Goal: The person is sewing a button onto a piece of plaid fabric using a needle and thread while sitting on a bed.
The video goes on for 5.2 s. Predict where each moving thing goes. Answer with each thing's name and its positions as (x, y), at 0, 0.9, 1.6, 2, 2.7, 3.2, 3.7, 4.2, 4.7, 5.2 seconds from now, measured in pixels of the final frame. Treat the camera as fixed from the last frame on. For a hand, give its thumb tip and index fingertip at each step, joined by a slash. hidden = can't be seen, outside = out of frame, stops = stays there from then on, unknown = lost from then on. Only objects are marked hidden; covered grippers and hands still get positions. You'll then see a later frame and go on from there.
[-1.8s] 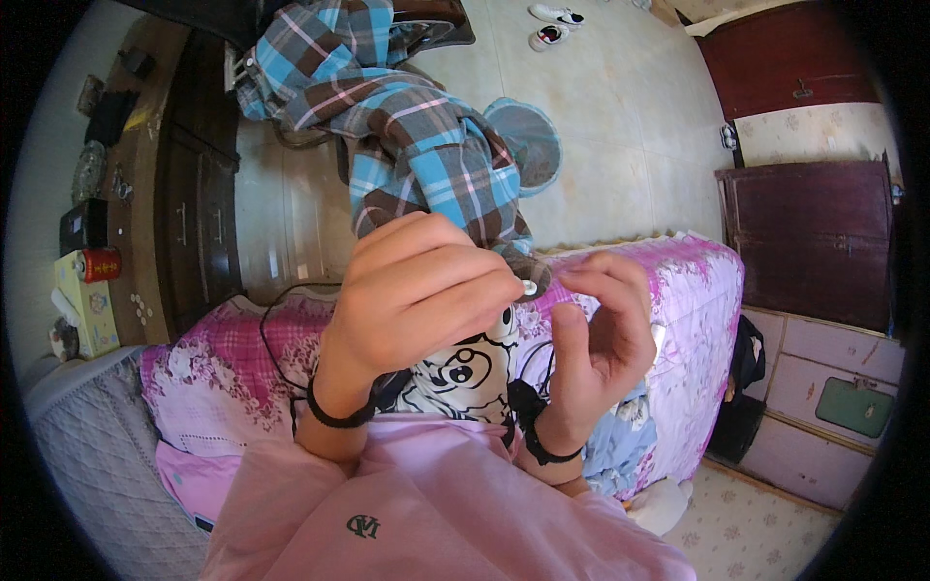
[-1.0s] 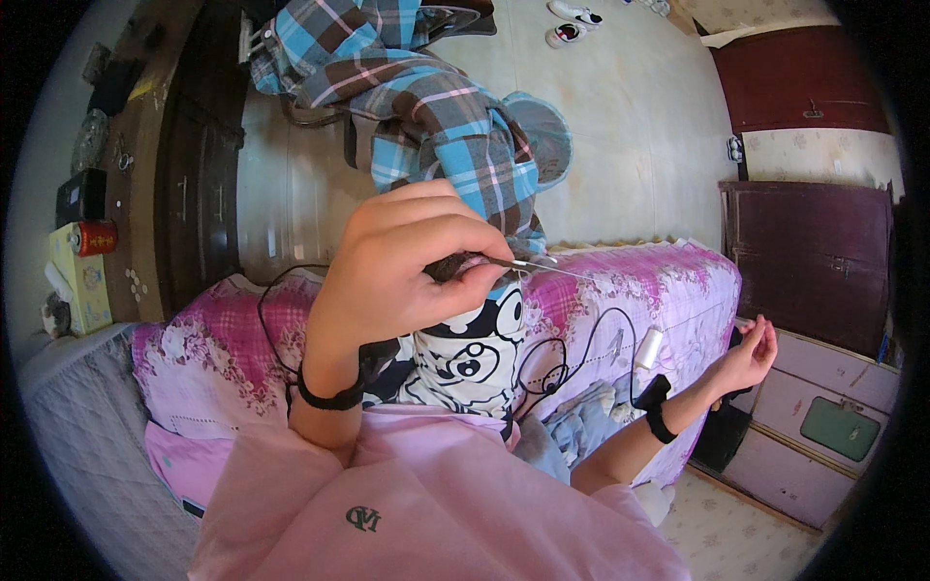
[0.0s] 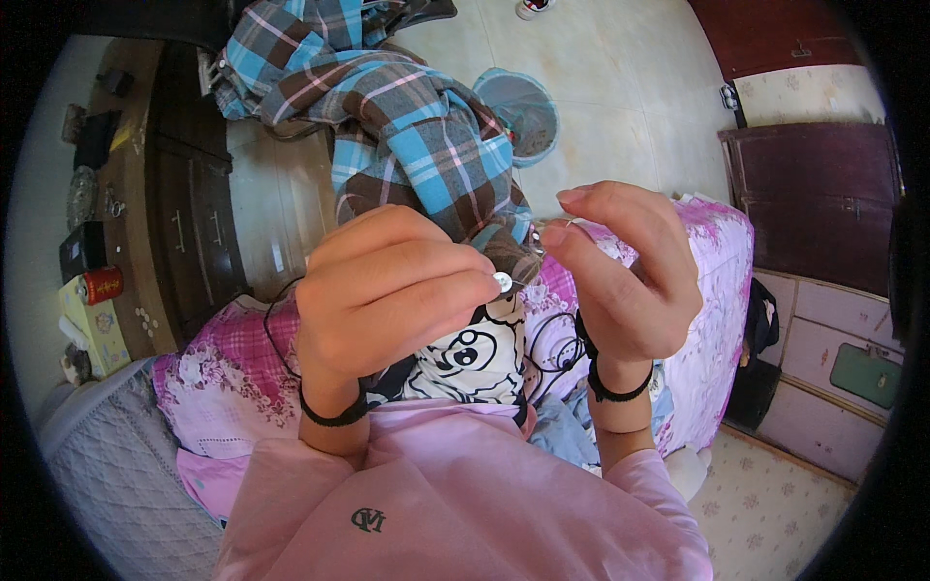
blue and brown plaid shirt: (400, 123) (393, 123) (393, 123) (396, 122) (383, 127) (375, 125) (374, 125) (376, 123) stops
small white button: (501, 282) (496, 278) (494, 276) (493, 273) (505, 265) (497, 244) (503, 249) (509, 253) stops
sewing needle with white thread: (543, 225) (529, 222) (530, 221) (542, 222) (516, 242) (505, 234) (505, 239) (519, 258) (526, 279) (522, 275)
left hand: (476, 303)/(480, 277) (460, 286)/(475, 266) (454, 277)/(472, 263) (449, 269)/(471, 259) (461, 260)/(483, 247) (462, 251)/(475, 235) (470, 260)/(476, 244) (476, 269)/(492, 261) (493, 302)/(494, 261) (487, 294)/(495, 255)
right hand: (546, 256)/(555, 230) (537, 254)/(541, 226) (542, 258)/(543, 223) (546, 243)/(552, 215) (534, 241)/(529, 214) (521, 246)/(509, 223) (507, 240)/(508, 223) (535, 256)/(520, 246) (493, 284)/(509, 260) (493, 282)/(497, 259)

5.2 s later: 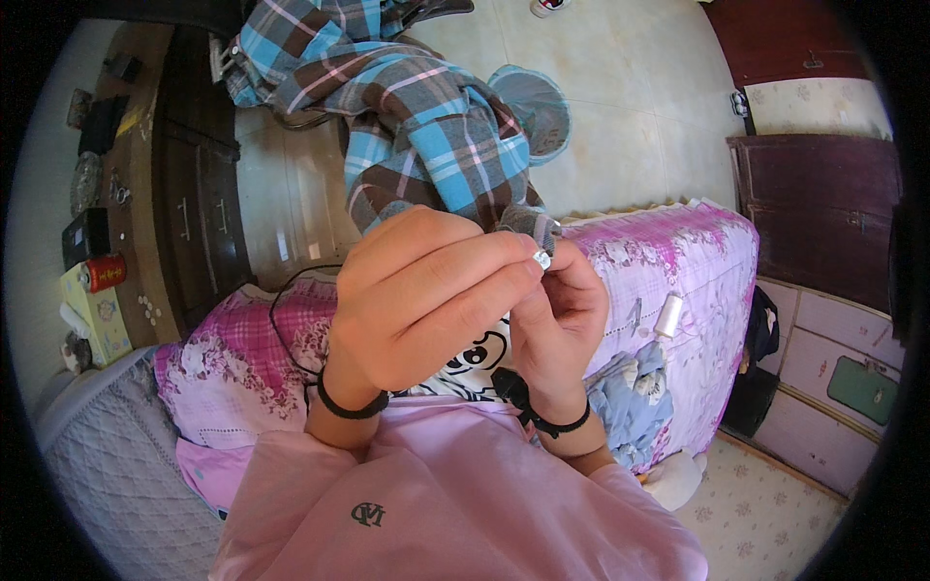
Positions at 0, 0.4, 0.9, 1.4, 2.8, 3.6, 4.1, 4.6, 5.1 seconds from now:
blue and brown plaid shirt: (411, 115) (403, 110) (396, 105) (387, 107) (416, 111) (419, 111) (417, 110) stops
small white button: (541, 260) (488, 230) (472, 216) (468, 221) (512, 263) (511, 257) (509, 249) (512, 250) (518, 259)
sewing needle with white thread: (543, 279) (472, 301) (606, 272) (645, 286) (507, 288) (506, 280) (504, 271) (510, 263) (518, 253)
left hand: (511, 298)/(522, 260) (461, 258)/(461, 235) (433, 238)/(441, 222) (436, 245)/(441, 225) (490, 298)/(491, 264) (489, 288)/(491, 259) (492, 272)/(489, 253) (498, 275)/(494, 254) (491, 272)/(489, 256)
right hand: (514, 285)/(520, 262) (482, 307)/(486, 301) (606, 272)/(605, 271) (665, 288)/(661, 290) (487, 292)/(504, 284) (490, 285)/(505, 279) (491, 280)/(506, 271) (501, 275)/(511, 267) (495, 281)/(512, 272)

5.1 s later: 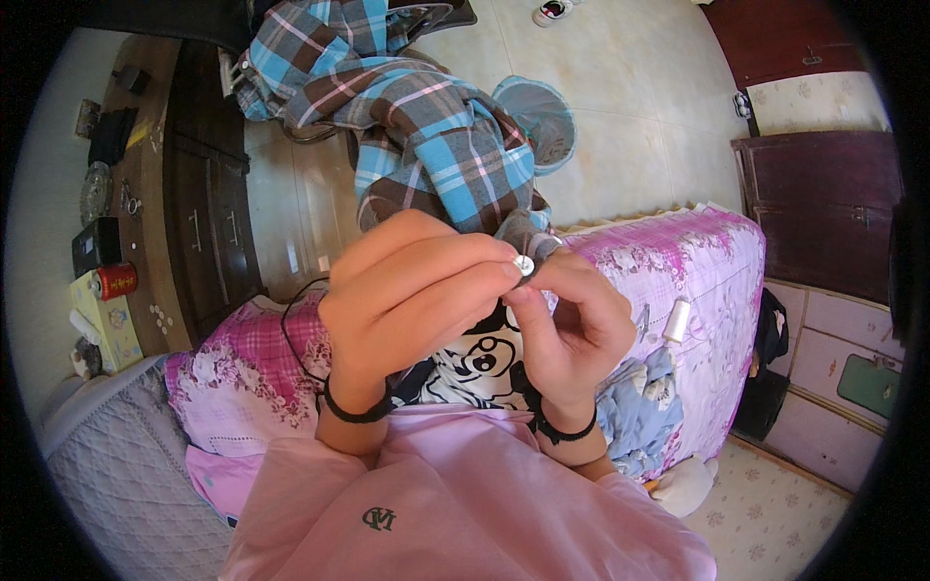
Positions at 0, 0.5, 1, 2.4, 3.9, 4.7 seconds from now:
blue and brown plaid shirt: (417, 125) (418, 127) (421, 131) (423, 145) (436, 154) (433, 147)
small white button: (523, 266) (529, 284) (533, 299) (503, 349) (508, 321) (527, 297)
sewing needle with white thread: (523, 260) (534, 284) (543, 280) (686, 264) (512, 306) (522, 308)
left hand: (498, 279)/(495, 263) (504, 295)/(513, 284) (504, 296)/(518, 290) (482, 337)/(487, 331) (466, 322)/(476, 304) (484, 303)/(499, 282)
right hand: (501, 287)/(518, 279) (528, 297)/(545, 269) (560, 267)/(553, 253) (688, 265)/(693, 268) (518, 296)/(523, 288) (527, 285)/(529, 282)

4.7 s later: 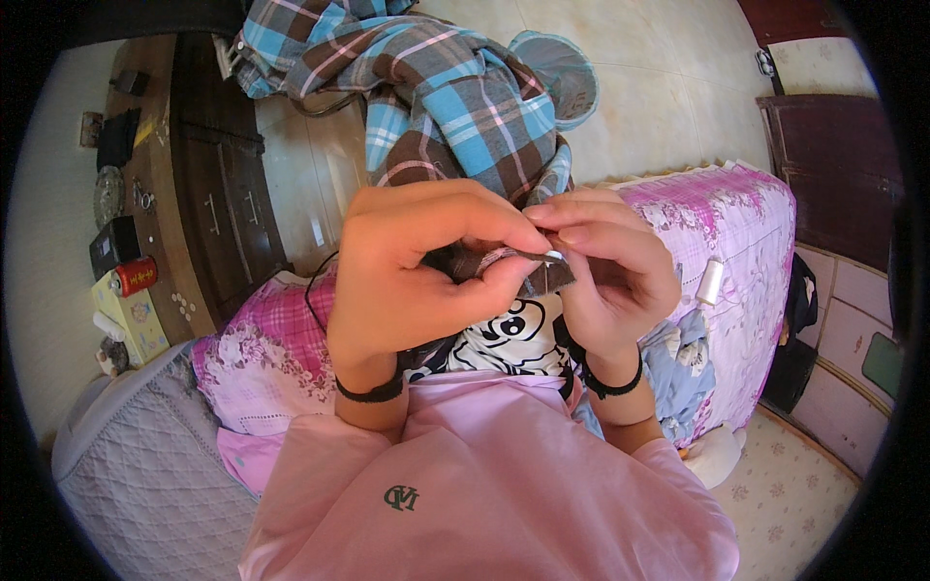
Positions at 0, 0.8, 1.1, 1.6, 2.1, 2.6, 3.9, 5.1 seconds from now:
blue and brown plaid shirt: (437, 94) (444, 90) (433, 85) (405, 86) (394, 86) (410, 92) stops
small white button: (554, 254) (544, 198) (540, 176) (534, 160) (521, 170) (553, 218) (556, 230) (548, 218)
sewing needle with white thread: (548, 267) (541, 270) (598, 270) (685, 223) (666, 234) (571, 263) (569, 257) (566, 244)
left hand: (506, 263)/(521, 239) (523, 254)/(528, 240) (508, 198)/(507, 191) (517, 198)/(516, 184) (509, 206)/(503, 194) (543, 268)/(539, 252) (549, 278)/(529, 259) (538, 268)/(523, 242)
right hand: (554, 241)/(554, 238) (528, 282)/(541, 270) (584, 309)/(604, 316) (693, 223)/(694, 223) (665, 231)/(671, 230) (580, 252)/(591, 241) (563, 263)/(569, 243) (571, 255)/(572, 228)

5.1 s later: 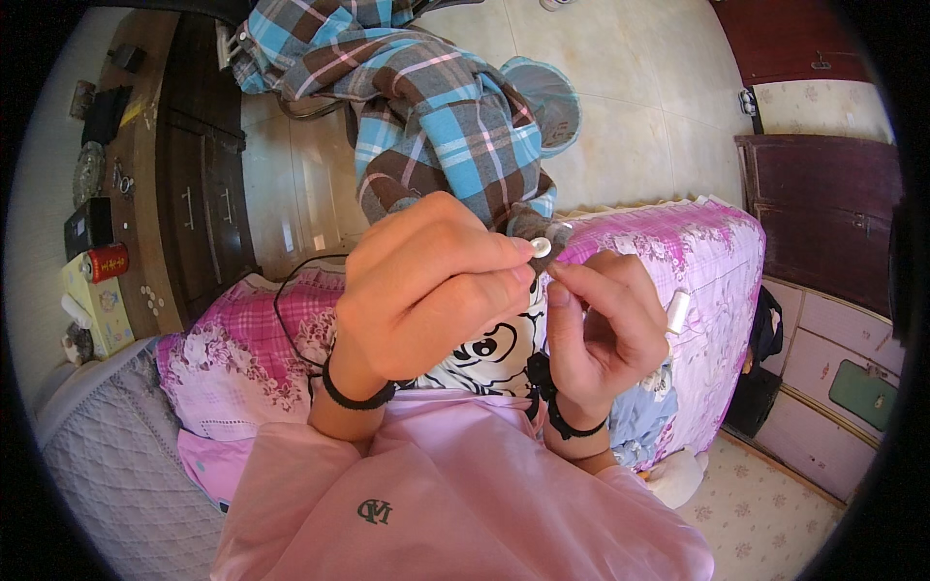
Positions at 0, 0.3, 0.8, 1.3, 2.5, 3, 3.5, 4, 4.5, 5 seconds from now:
blue and brown plaid shirt: (424, 106) (425, 106) (424, 106) (428, 107) (429, 108) (431, 111) (417, 112) (409, 112) (405, 114) (437, 129)
small white button: (539, 247) (541, 246) (536, 247) (533, 243) (551, 259) (558, 281) (541, 262) (539, 281) (537, 301) (535, 320)
sewing needle with white thread: (551, 272) (551, 271) (545, 270) (538, 268) (548, 285) (563, 266) (632, 226) (657, 242) (665, 255) (675, 235)
left hand: (525, 293)/(516, 268) (524, 286)/(513, 266) (528, 282)/(507, 267) (498, 245)/(500, 250) (514, 270)/(473, 291) (526, 275)/(498, 296) (513, 262)/(480, 275) (502, 258)/(464, 263) (504, 267)/(452, 277) (510, 317)/(469, 326)
right hand: (553, 282)/(559, 257) (552, 279)/(558, 257) (549, 278)/(553, 256) (546, 278)/(549, 258) (530, 297)/(554, 283) (556, 265)/(561, 254) (670, 219)/(666, 214) (660, 239)/(663, 238) (660, 253)/(662, 255) (673, 241)/(677, 243)

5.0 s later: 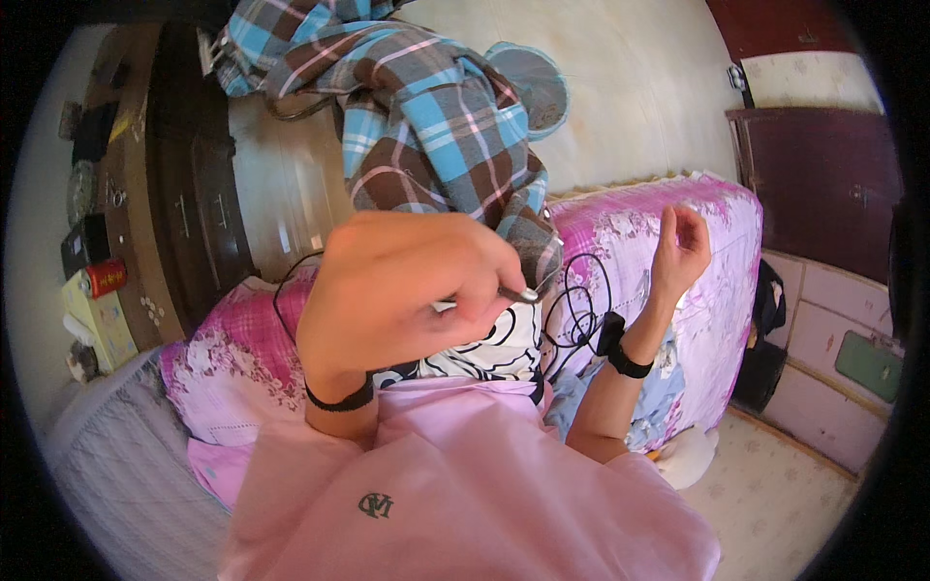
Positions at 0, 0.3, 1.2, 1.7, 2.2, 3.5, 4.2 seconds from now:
blue and brown plaid shirt: (417, 110) (441, 115) (425, 116) (418, 114) (416, 113) (407, 87) (394, 82)
small white button: (529, 295) (529, 323) (536, 319) (534, 296) (535, 291) (488, 177) (468, 165)
sewing needle with white thread: (670, 209) (584, 270) (543, 295) (535, 289) (534, 289) (658, 226) (665, 243)
left hand: (505, 294)/(462, 304) (507, 338)/(441, 342) (493, 321)/(443, 331) (495, 306)/(440, 314) (499, 302)/(443, 305) (477, 208)/(452, 228) (467, 204)/(442, 210)
right hand: (668, 215)/(673, 217) (588, 265)/(614, 261) (544, 287)/(555, 266) (534, 295)/(539, 272) (530, 285)/(535, 273) (692, 229)/(696, 227) (681, 240)/(681, 242)

